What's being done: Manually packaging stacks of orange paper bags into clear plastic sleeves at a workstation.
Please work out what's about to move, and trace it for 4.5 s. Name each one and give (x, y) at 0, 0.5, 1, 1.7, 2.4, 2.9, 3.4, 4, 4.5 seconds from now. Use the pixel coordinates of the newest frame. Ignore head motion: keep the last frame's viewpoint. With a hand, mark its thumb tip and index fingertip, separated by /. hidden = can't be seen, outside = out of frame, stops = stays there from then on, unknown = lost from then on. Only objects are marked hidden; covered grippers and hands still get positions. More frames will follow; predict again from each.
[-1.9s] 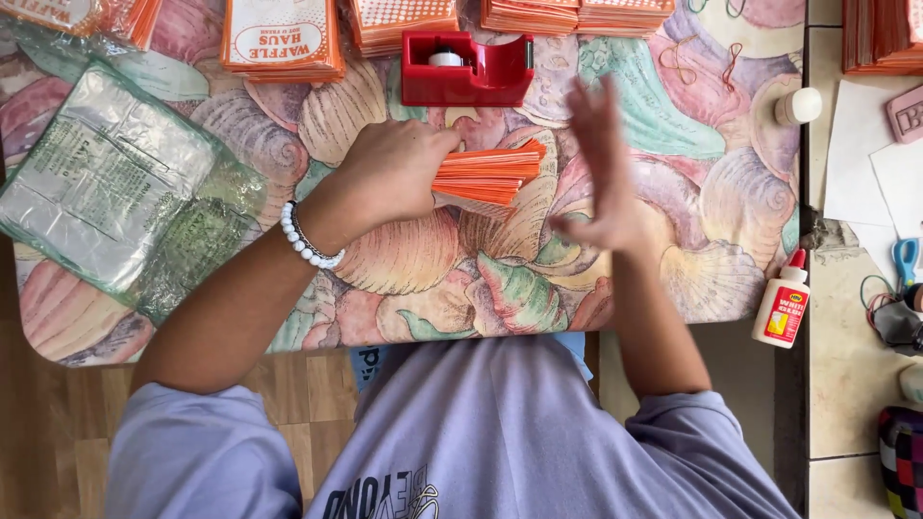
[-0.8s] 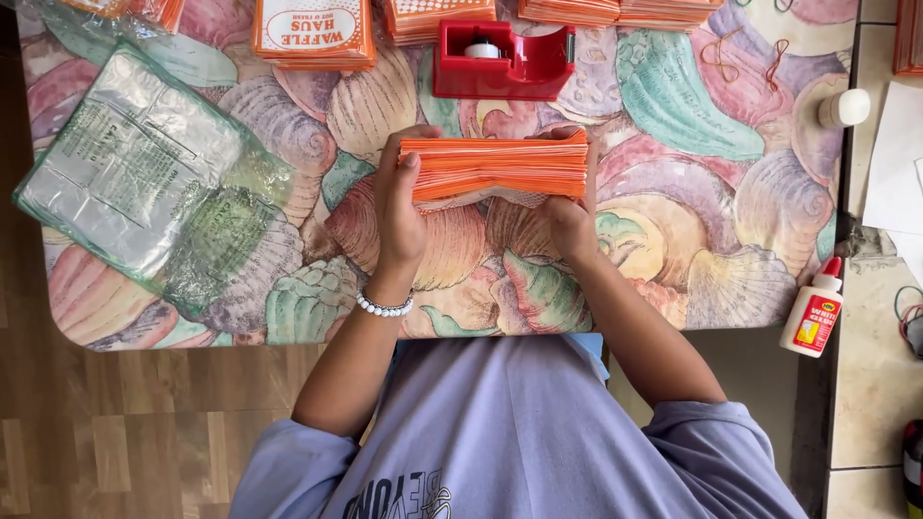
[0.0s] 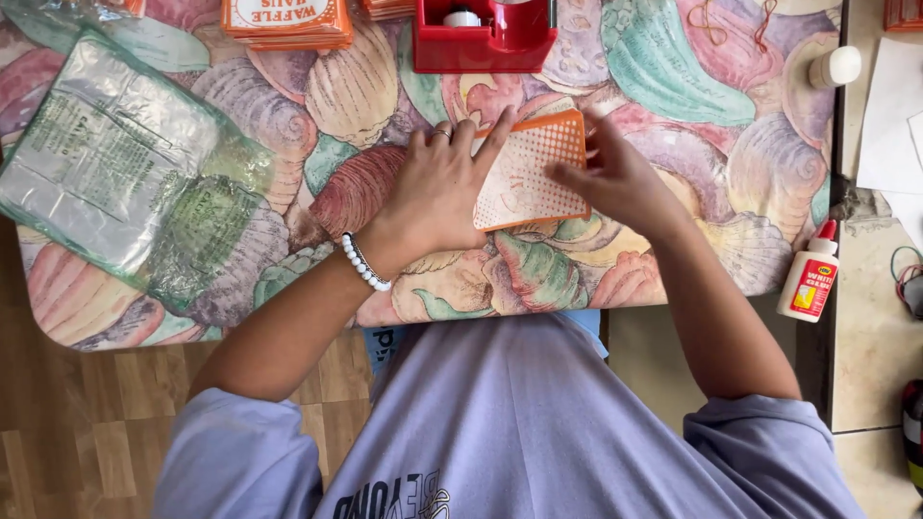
left hand: (487, 245)/(513, 109) (485, 239)/(501, 112) (481, 249)/(481, 120) (509, 243)/(489, 125) (538, 229)/(506, 119) (520, 209)/(491, 117) (302, 218)/(259, 179) (155, 216)/(155, 218) (106, 211)/(121, 224)
right hand: (547, 169)/(581, 106) (546, 225)/(500, 97) (525, 237)/(518, 83) (514, 154)/(507, 97) (515, 156)/(508, 97) (556, 128)/(547, 66) (539, 144)/(538, 97) (218, 243)/(223, 247) (230, 218)/(177, 216)

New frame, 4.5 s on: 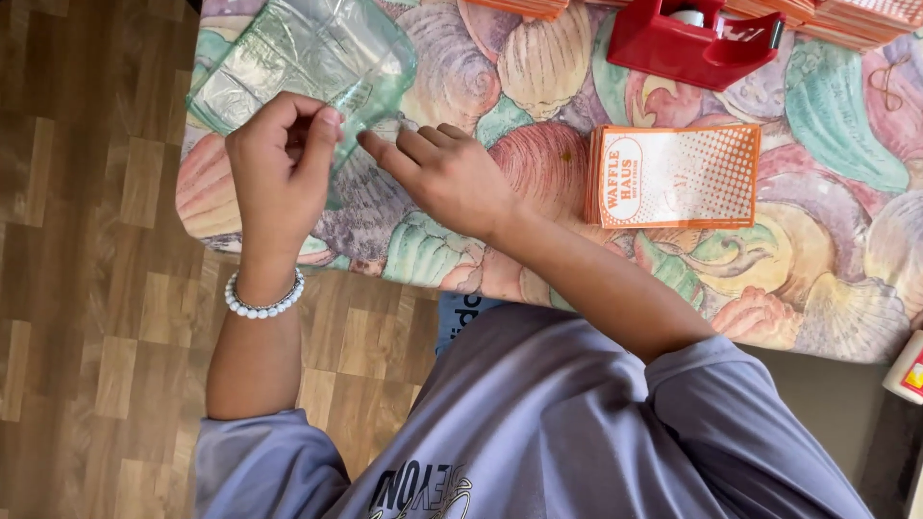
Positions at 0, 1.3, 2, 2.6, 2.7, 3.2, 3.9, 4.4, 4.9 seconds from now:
clear plastic sleeve: hidden hidden hidden hidden hidden hidden (422, 134) (418, 176) (455, 227)
pack of plastic sleeves in green wrapper: (306, 75) (343, 98) (356, 110) (360, 124) (358, 133) (398, 117) (365, 136) (385, 130) (355, 125)
left hand: (331, 109)/(334, 126) (326, 117)/(316, 87) (281, 93)/(286, 51) (450, 218)/(315, 132) (446, 181)/(334, 133) (425, 205)/(334, 122) (478, 205)/(452, 160) (416, 211)/(427, 233) (418, 238)/(422, 247)
right hand: (405, 153)/(367, 136) (370, 143)/(360, 137) (394, 124)/(358, 136) (392, 123)/(381, 121) (400, 120)/(383, 125) (423, 208)/(430, 204) (428, 120)/(420, 125) (433, 205)/(435, 204) (490, 302)/(486, 291)

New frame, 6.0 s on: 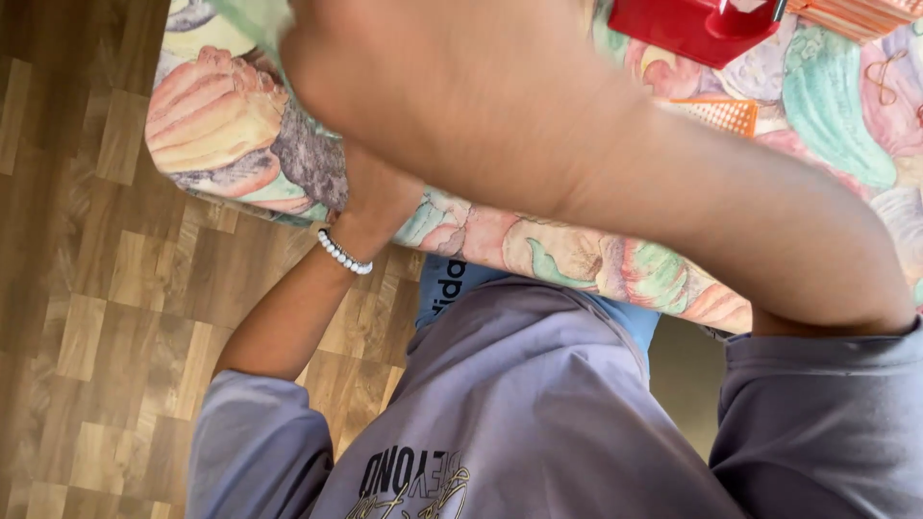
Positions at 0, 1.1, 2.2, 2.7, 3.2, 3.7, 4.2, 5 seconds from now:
clear plastic sleeve: hidden hidden (690, 94) (617, 207) (505, 230) (529, 224) (536, 229) (543, 317)
left hand: (417, 117)/(422, 139) (409, 103)/(403, 67) (586, 38)/(560, 25) (476, 210)/(449, 149) (351, 248)/(320, 240) (570, 240)/(552, 237) (498, 230)/(493, 224) (530, 323)/(522, 302)

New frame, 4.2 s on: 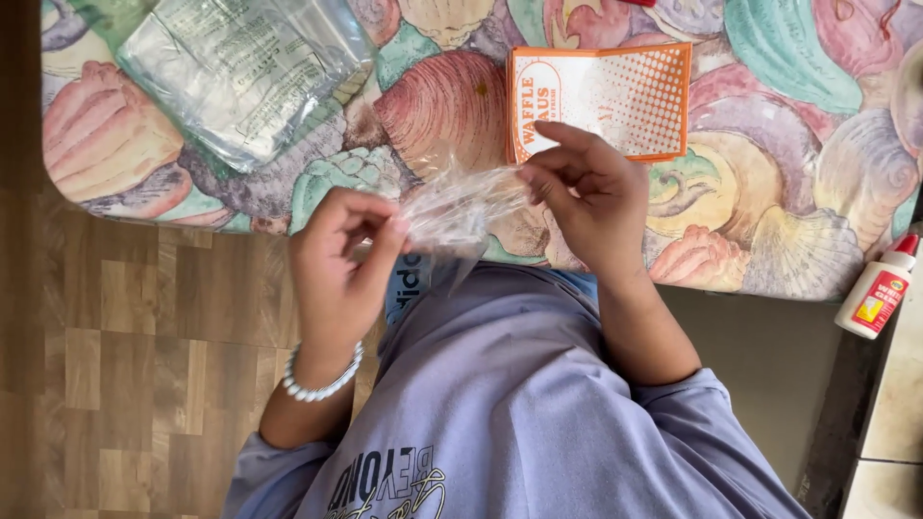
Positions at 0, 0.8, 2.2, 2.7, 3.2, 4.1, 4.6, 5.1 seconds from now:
stack of orange Waffle Haus paper bags: (600, 102) (600, 102) (608, 117) (662, 75) (601, 97) (620, 93) (643, 74) (585, 39)
clear plastic sleeve: (454, 213) (444, 312) (494, 281) (542, 218) (569, 257) (553, 242) (507, 189) (544, 147)
left hand: (406, 221)/(400, 215) (424, 322)/(420, 298) (549, 249)/(527, 246) (526, 252)/(516, 242) (550, 275)/(533, 266) (589, 195)/(547, 183) (541, 175)/(541, 103) (543, 92)/(545, 59)
right hand: (519, 176)/(539, 127) (491, 350)/(482, 340) (602, 119)/(612, 76) (681, 91)/(702, 61) (614, 115)/(574, 88) (599, 110)/(623, 54) (626, 79)/(654, 21) (651, 131)/(671, 22)

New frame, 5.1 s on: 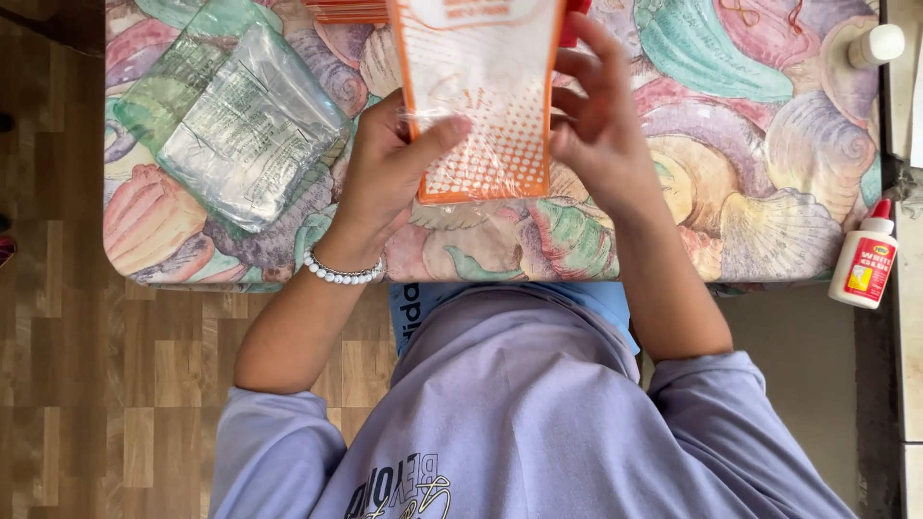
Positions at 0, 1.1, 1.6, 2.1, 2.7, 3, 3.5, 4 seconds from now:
stack of orange Waffle Haus paper bags: (480, 79) (490, 74) (488, 99) (512, 128) (500, 161) (510, 161) (507, 164) (551, 160)
clear plastic sleeve: (476, 166) (491, 122) (491, 99) (518, 104) (507, 140) (513, 137) (513, 142) (546, 136)
left hand: (466, 124)/(467, 100) (468, 97)/(461, 63) (470, 100)/(445, 55) (473, 71)/(450, 68) (467, 117)/(434, 90) (380, 107)/(320, 12) (447, 118)/(463, 102) (412, 101)/(438, 74)
right hand: (547, 136)/(551, 56) (554, 52)/(635, 53) (561, 59)/(592, 38) unknown

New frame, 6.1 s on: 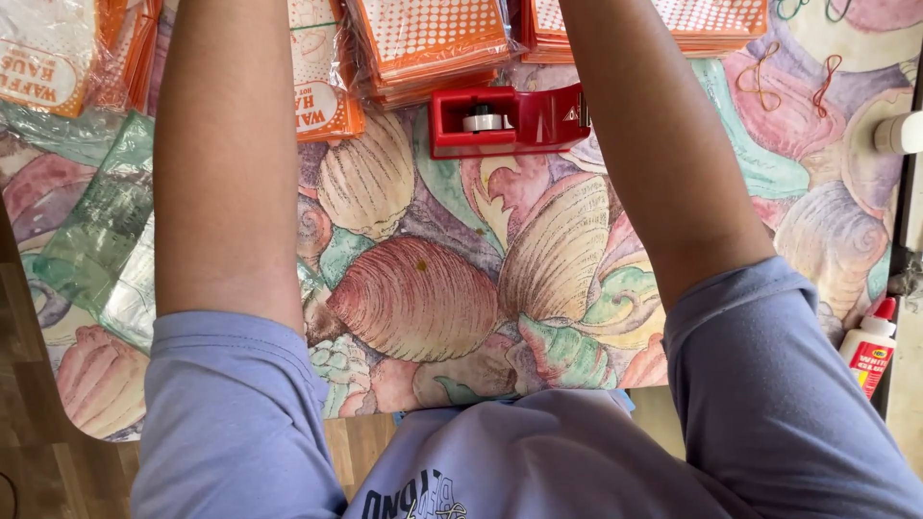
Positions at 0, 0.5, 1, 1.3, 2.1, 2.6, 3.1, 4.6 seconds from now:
stack of orange Waffle Haus paper bags: hidden hidden outside outside outside (501, 303) (489, 388) (527, 405)
green rubber band: hidden hidden hidden hidden hidden (518, 329) (550, 316) (804, 253)

